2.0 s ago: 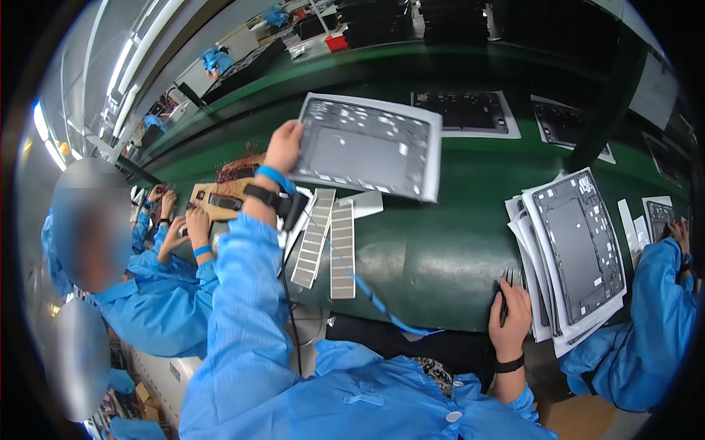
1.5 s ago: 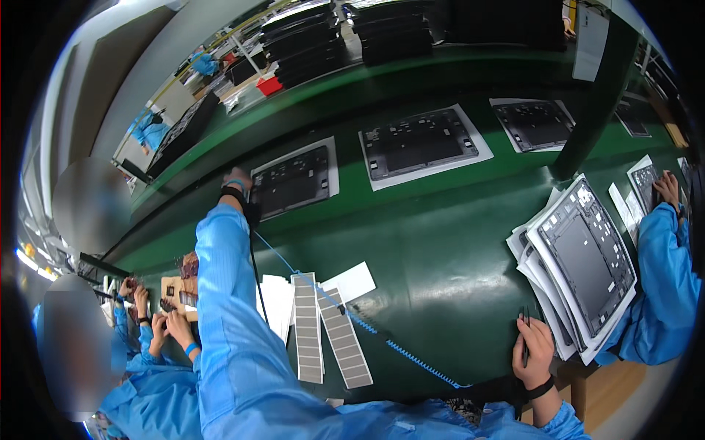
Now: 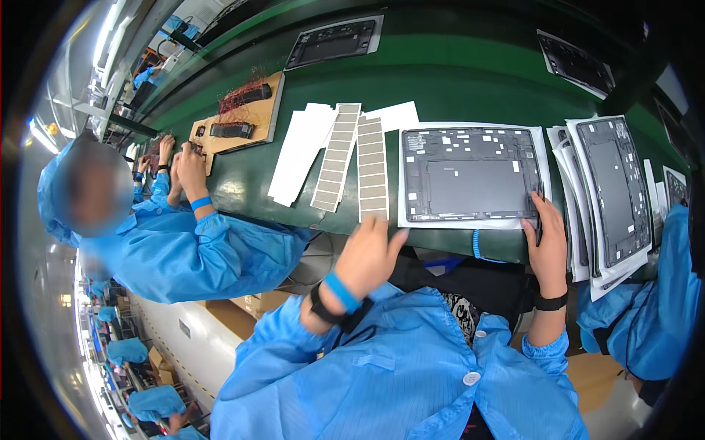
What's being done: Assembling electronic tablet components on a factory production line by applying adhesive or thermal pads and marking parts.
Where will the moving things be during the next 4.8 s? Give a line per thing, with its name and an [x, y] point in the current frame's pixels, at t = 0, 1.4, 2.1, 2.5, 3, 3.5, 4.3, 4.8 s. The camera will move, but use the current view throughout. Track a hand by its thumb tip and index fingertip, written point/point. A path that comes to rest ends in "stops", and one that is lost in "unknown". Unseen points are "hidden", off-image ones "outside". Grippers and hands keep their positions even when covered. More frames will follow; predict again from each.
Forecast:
black tweezers: [538, 220] [435, 165] [451, 149] [458, 156] [447, 147] [447, 148] [408, 122] [404, 119]
strip of gray adhesive pads: [372, 173] [386, 218] [379, 215] [376, 193] [378, 184] stops
left hand: [400, 234]/[390, 222] [397, 217]/[399, 187] [397, 223]/[398, 187] [389, 218]/[384, 181] [401, 176]/[396, 157] [418, 180]/[413, 157] [397, 199]/[390, 163] [398, 199]/[392, 164]
right hand: [528, 222]/[536, 195] [425, 161]/[422, 166] [441, 140]/[435, 136] [450, 151]/[444, 148] [438, 141]/[436, 145] [437, 142]/[437, 148] [397, 119]/[401, 128] [395, 117]/[395, 120]

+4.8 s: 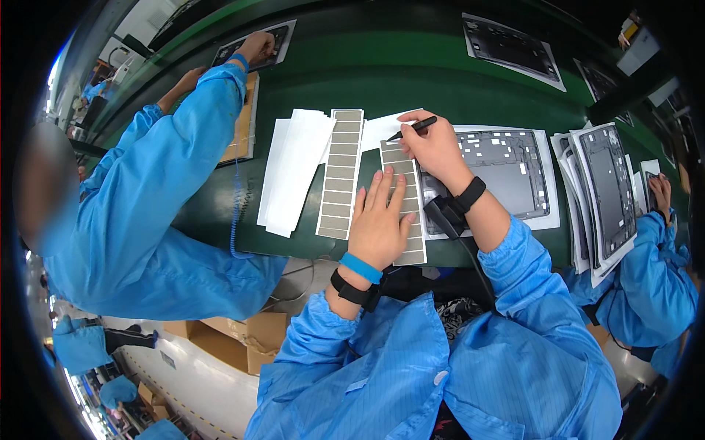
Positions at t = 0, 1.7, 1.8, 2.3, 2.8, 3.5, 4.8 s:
black tweezers: [413, 128] [463, 205] [463, 205] [506, 164] [427, 139] [470, 134] [559, 185]
left hand: [410, 215]/[402, 177] [441, 239]/[428, 203] [441, 239]/[427, 203] [401, 209]/[395, 176] unknown
right hand: [404, 126]/[401, 128] [452, 201]/[448, 199] [453, 201]/[449, 199] [503, 152]/[493, 157] [419, 137]/[418, 143] [465, 129]/[454, 125] [555, 185]/[551, 181]

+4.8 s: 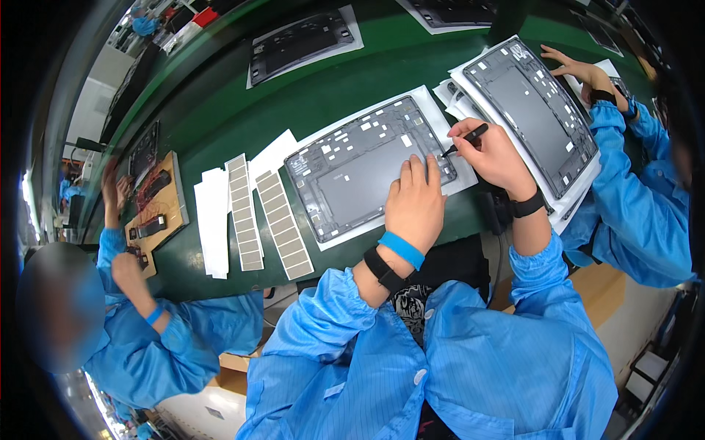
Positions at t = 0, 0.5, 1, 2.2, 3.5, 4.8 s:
dark tablet housing on white sheet: [369, 167] [369, 167] [374, 159] [178, 99] [168, 126] [168, 126]
dark tablet housing on white sheet: [301, 46] [301, 46] [301, 46] [301, 46] [276, 43] [410, 162]
black tweezers: [466, 139] [455, 144] hidden [469, 184] [471, 182] hidden
left hand: [442, 195]/[432, 157] [443, 193]/[428, 157] [322, 203]/[304, 206] [140, 113]/[143, 115] [208, 69]/[208, 73] [186, 99]/[249, 89]
right hand: [458, 141]/[455, 138] [449, 148]/[446, 145] [453, 188]/[444, 165] [462, 199]/[459, 182] [461, 193]/[457, 179] [447, 166]/[394, 163]

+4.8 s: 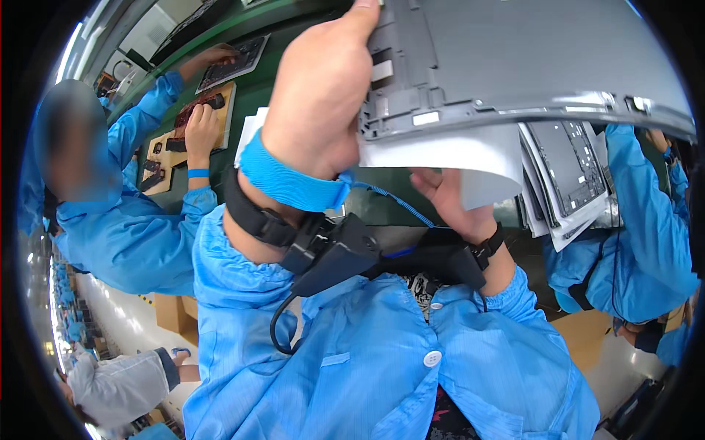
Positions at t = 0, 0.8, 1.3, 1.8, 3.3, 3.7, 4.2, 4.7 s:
dark tablet housing on white sheet: [518, 60] [423, 151] [414, 150] stops
black tweezers: hidden [507, 180] [468, 155] [369, 139] [393, 129] [400, 109] [355, 109] [404, 153]
strip of gray adhesive pads: [331, 158] [331, 158] [331, 177] [334, 194] [331, 153] [330, 157] [336, 166] [332, 162]
left hand: [364, 9]/[396, 29] [359, 198]/[343, 187] [345, 188]/[339, 160] [348, 203]/[346, 175] [368, 168]/[359, 138] [351, 167]/[337, 136] [352, 186]/[339, 153] [346, 180]/[331, 149]
right hand: [488, 152]/[448, 137] [495, 175]/[497, 162] [465, 148]/[451, 146] [360, 137]/[362, 142] [382, 128]/[379, 131] [393, 103]/[387, 108] [346, 108]/[348, 114] [395, 149]/[390, 148]

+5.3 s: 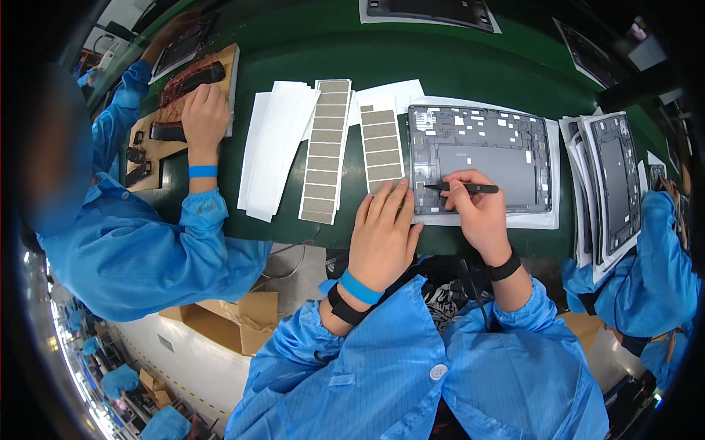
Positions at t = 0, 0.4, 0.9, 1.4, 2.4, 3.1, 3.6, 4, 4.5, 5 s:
dark tablet housing on white sheet: [480, 159] [480, 159] [480, 159] [480, 159] [480, 159] [492, 162] [505, 145] [422, 6] outside [475, 6]
dark tablet housing on white sheet: [428, 10] [428, 10] [428, 10] [428, 10] [428, 10] [428, 10] [428, 10] [428, 10] [428, 10] outside
black tweezers: [463, 188] [462, 188] [406, 92] [433, 84] [566, 189] [557, 203] [541, 209] [529, 199] [518, 200] [527, 207]
strip of gray adhesive pads: [383, 156] [381, 159] [382, 167] [387, 169] [380, 170] stops
left hand: [417, 224]/[411, 192] [438, 218]/[422, 181] [407, 192]/[394, 153] [409, 195]/[399, 157] [515, 227]/[525, 190] [453, 175]/[429, 152] [420, 104]/[409, 100] outside outside [303, 6]/[293, 8]
right hand: [453, 183]/[445, 180] [455, 182]/[449, 183] [397, 88]/[397, 96] [424, 77]/[415, 73] [560, 184]/[557, 182] [554, 203]/[552, 184] [533, 213]/[540, 190] [521, 212]/[526, 191] [513, 216]/[514, 193] [523, 221]/[524, 199]

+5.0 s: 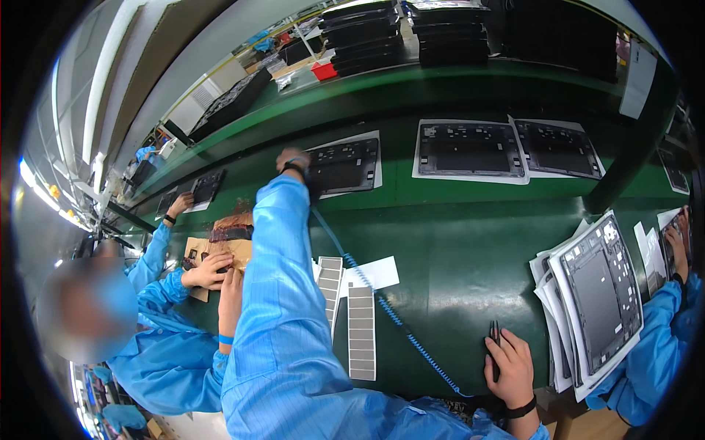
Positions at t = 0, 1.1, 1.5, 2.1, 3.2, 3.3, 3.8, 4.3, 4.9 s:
dark tablet housing on white sheet: [339, 166] [331, 158] [326, 154] [271, 222] [498, 374] [491, 368] [441, 326] [456, 319] [441, 341]
black tweezers: [495, 346] [491, 347] [492, 347] hidden hidden hidden hidden hidden [382, 310]
strip of gray adhesive pads: [361, 331] [361, 331] [361, 331] [361, 331] [361, 331] [361, 331] [361, 331] [355, 356] [362, 364]
left hand: [305, 153]/[297, 155] [278, 162]/[272, 157] [281, 162]/[277, 162] [217, 179]/[212, 145] [403, 348]/[439, 336] [396, 351]/[425, 335] [380, 341]/[377, 314] [367, 372]/[360, 348] [373, 363]/[363, 337]
right hand: [492, 359]/[490, 341] [490, 356]/[486, 340] [493, 357]/[488, 340] [518, 337]/[510, 316] [611, 374]/[621, 336] [597, 368]/[607, 333] [514, 333]/[522, 311] [525, 337]/[535, 312] [370, 305]/[371, 309]

